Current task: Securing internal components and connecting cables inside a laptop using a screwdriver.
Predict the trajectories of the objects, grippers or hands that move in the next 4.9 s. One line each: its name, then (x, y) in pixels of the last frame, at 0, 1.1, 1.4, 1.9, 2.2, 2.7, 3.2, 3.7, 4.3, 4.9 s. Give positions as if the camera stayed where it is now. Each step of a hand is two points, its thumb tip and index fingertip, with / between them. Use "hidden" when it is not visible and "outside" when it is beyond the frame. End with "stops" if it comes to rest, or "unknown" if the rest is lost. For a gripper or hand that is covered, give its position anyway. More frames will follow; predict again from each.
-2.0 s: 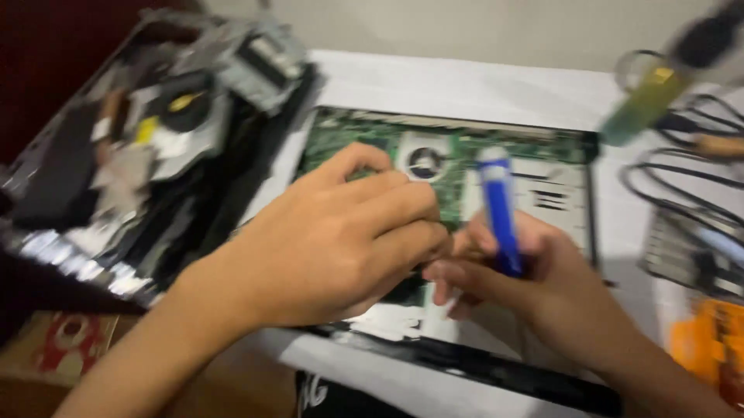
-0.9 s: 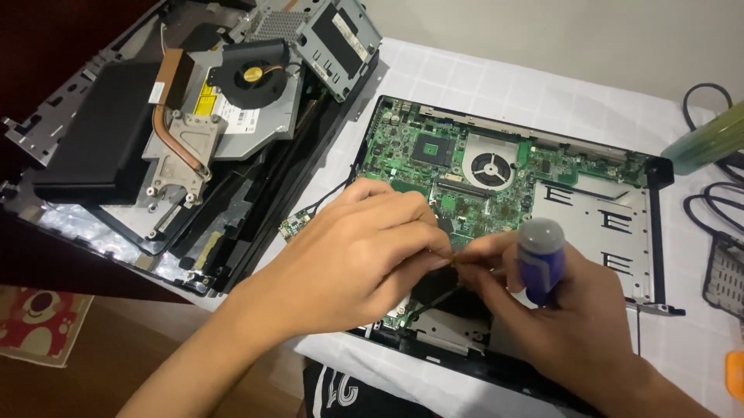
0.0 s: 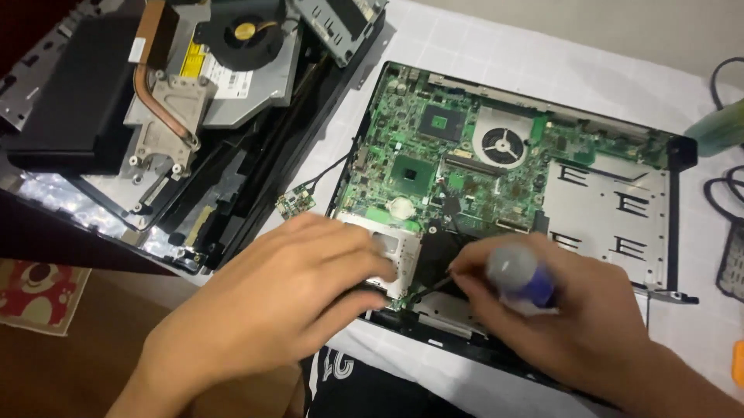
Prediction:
blue and grey screwdriver: (529, 282) (376, 329) (367, 319) (234, 304) (314, 283) (325, 289) (325, 282) (325, 284) (325, 290) (462, 266)
left hand: (383, 302)/(389, 283) (346, 323)/(370, 266) (370, 343)/(370, 297) (282, 301)/(287, 271) (354, 297)/(342, 289) (343, 296)/(344, 303) (352, 305)/(339, 307) (362, 310)/(348, 307) (372, 307)/(332, 314) (363, 308)/(362, 303)
right hand: (462, 292)/(461, 270) (398, 319)/(396, 323) (384, 323)/(388, 300) (403, 310)/(384, 298) (405, 313)/(370, 293) (363, 295)/(402, 325) (379, 338)/(350, 339) (425, 327)/(394, 311) (352, 312)/(330, 284) (509, 220)/(493, 172)

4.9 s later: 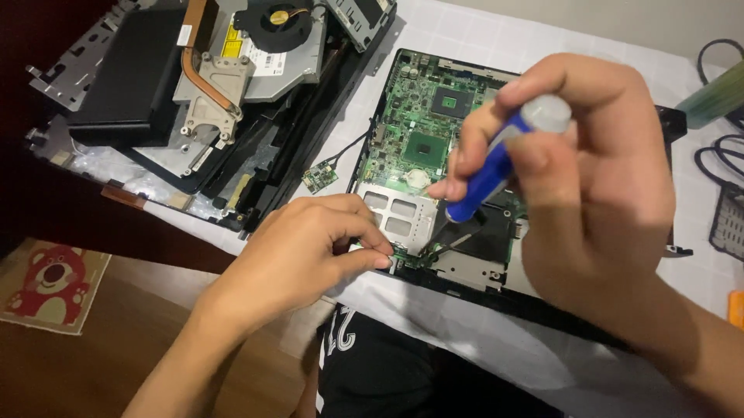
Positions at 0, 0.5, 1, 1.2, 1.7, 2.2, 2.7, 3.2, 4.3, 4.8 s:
blue and grey screwdriver: (486, 181) (451, 200) (445, 200) (429, 195) (455, 218) (409, 207) (417, 197) (411, 186) (435, 193) (537, 181)
left hand: (388, 262)/(386, 259) (390, 260)/(389, 259) (390, 259)/(388, 259) (387, 264)/(394, 254) (420, 254)/(440, 226) (419, 240)/(427, 204) (419, 248)/(431, 235) (414, 235)/(436, 213) (437, 245)/(438, 240) (389, 228)/(346, 229)
right hand: (525, 131)/(510, 102) (469, 174)/(454, 139) (432, 193)/(445, 144) (384, 214)/(406, 156) (430, 227)/(379, 137) (415, 190)/(383, 130) (396, 206)/(386, 170) (393, 205)/(396, 155) (463, 194)/(416, 181) (369, 192)/(376, 163)

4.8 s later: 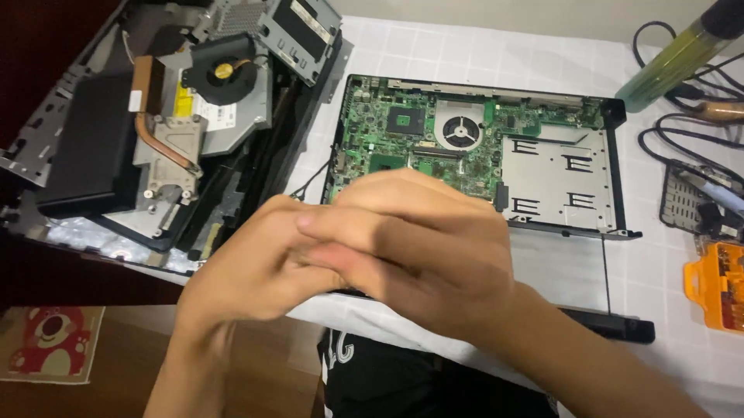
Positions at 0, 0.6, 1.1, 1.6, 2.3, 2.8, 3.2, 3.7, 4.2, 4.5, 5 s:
blue and grey screwdriver: (451, 225) (580, 201) (652, 296) (519, 296) (491, 277) (562, 225) (561, 224) (561, 224) (566, 227) (567, 227) (555, 226)
black cable with connector: hidden (433, 240) (433, 240) (435, 244) (412, 238) (399, 231) (399, 229) (400, 220) (400, 233) (394, 213) (393, 215)
left hand: (347, 264)/(306, 271) (412, 305)/(423, 280) (448, 312)/(458, 292) (430, 231)/(440, 226) (405, 215)/(426, 208) (383, 194)/(390, 206) (390, 189)/(397, 202) (404, 193)/(406, 190) (400, 233)/(409, 214) (357, 214)/(371, 189) (325, 197)/(342, 184)
right hand: (307, 253)/(306, 230) (524, 214)/(496, 162) (500, 335)/(478, 307) (476, 333)/(475, 309) (444, 309)/(439, 244) (441, 314)/(423, 246) (440, 311)/(415, 251) (434, 305)/(409, 253) (442, 311)/(410, 254) (442, 313)/(411, 256) (445, 316)/(406, 257)

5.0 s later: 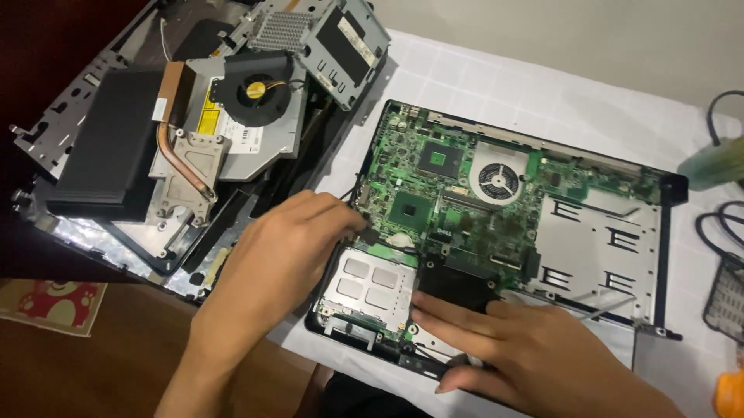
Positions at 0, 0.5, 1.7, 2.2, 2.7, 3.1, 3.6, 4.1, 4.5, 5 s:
blue and grey screwdriver: (585, 318) (583, 319) (483, 365) (481, 363) (485, 364) (483, 364) (592, 328) stops
left hand: (338, 236)/(358, 226) (332, 241)/(352, 238) (353, 230)/(347, 228) (352, 230)/(346, 230) (338, 247)/(362, 226) (353, 240)/(365, 230) (338, 235)/(367, 231) (318, 235)/(355, 239) (326, 240)/(348, 240) (329, 227)/(348, 242)

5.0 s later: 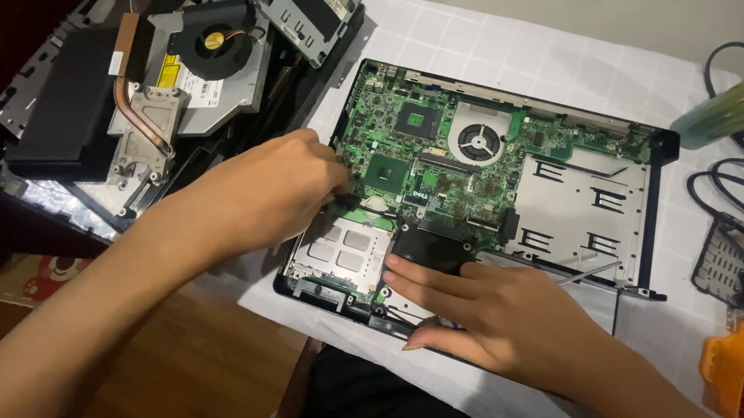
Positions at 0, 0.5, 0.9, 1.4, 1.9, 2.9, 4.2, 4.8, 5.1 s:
blue and grey screwdriver: (563, 282) (564, 282) (564, 281) (564, 281) (565, 280) (569, 283) (582, 287) (642, 291) outside
left hand: (298, 187)/(320, 203) (323, 192)/(335, 191) (317, 193)/(326, 177) (314, 193)/(327, 180) (317, 202)/(325, 166) (311, 196)/(314, 165) (304, 188)/(322, 179) (375, 258)/(409, 269) (372, 261)/(383, 278)
right hand: (413, 349)/(385, 281) (411, 348)/(385, 280) (412, 348)/(384, 277) (412, 348)/(385, 280) (412, 346)/(387, 277) (414, 348)/(387, 283) (416, 352)/(395, 292) (565, 281)/(562, 233) outside/(687, 189)

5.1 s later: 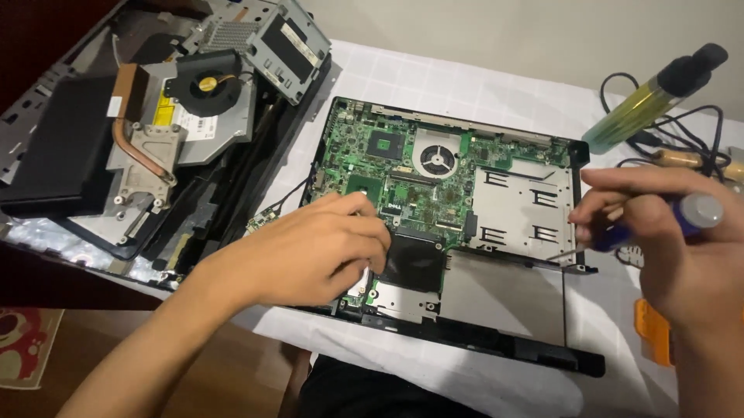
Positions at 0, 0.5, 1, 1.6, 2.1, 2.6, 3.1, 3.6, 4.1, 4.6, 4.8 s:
blue and grey screwdriver: (634, 230) (693, 245) (615, 234) (593, 245) (607, 219) (527, 181) (505, 233) (489, 229) (497, 222) (492, 220) (491, 216)
metal hard drive caddy with black patch: (287, 49) (287, 49) (287, 49) (292, 36) (342, 74) (389, 199) (424, 207) (419, 253) (424, 260) (422, 268) (416, 261)
left hand: (361, 264)/(371, 279) (360, 266)/(376, 271) (329, 185)/(346, 171) (281, 55)/(280, 54) (351, 125)/(300, 29) (350, 216)/(410, 165) (410, 200)/(426, 147) (431, 232)/(440, 207) (387, 225)/(410, 200) (373, 247)/(407, 217) (374, 249)/(401, 219)
right hand: (627, 192)/(589, 179) outside/(693, 203) (666, 173)/(637, 174) (683, 163)/(584, 188) (661, 141)/(602, 169) (472, 179)/(448, 173) (445, 228)/(463, 244) (439, 234)/(457, 258) (453, 239)/(449, 241) (448, 227)/(450, 242) (445, 224)/(447, 237)

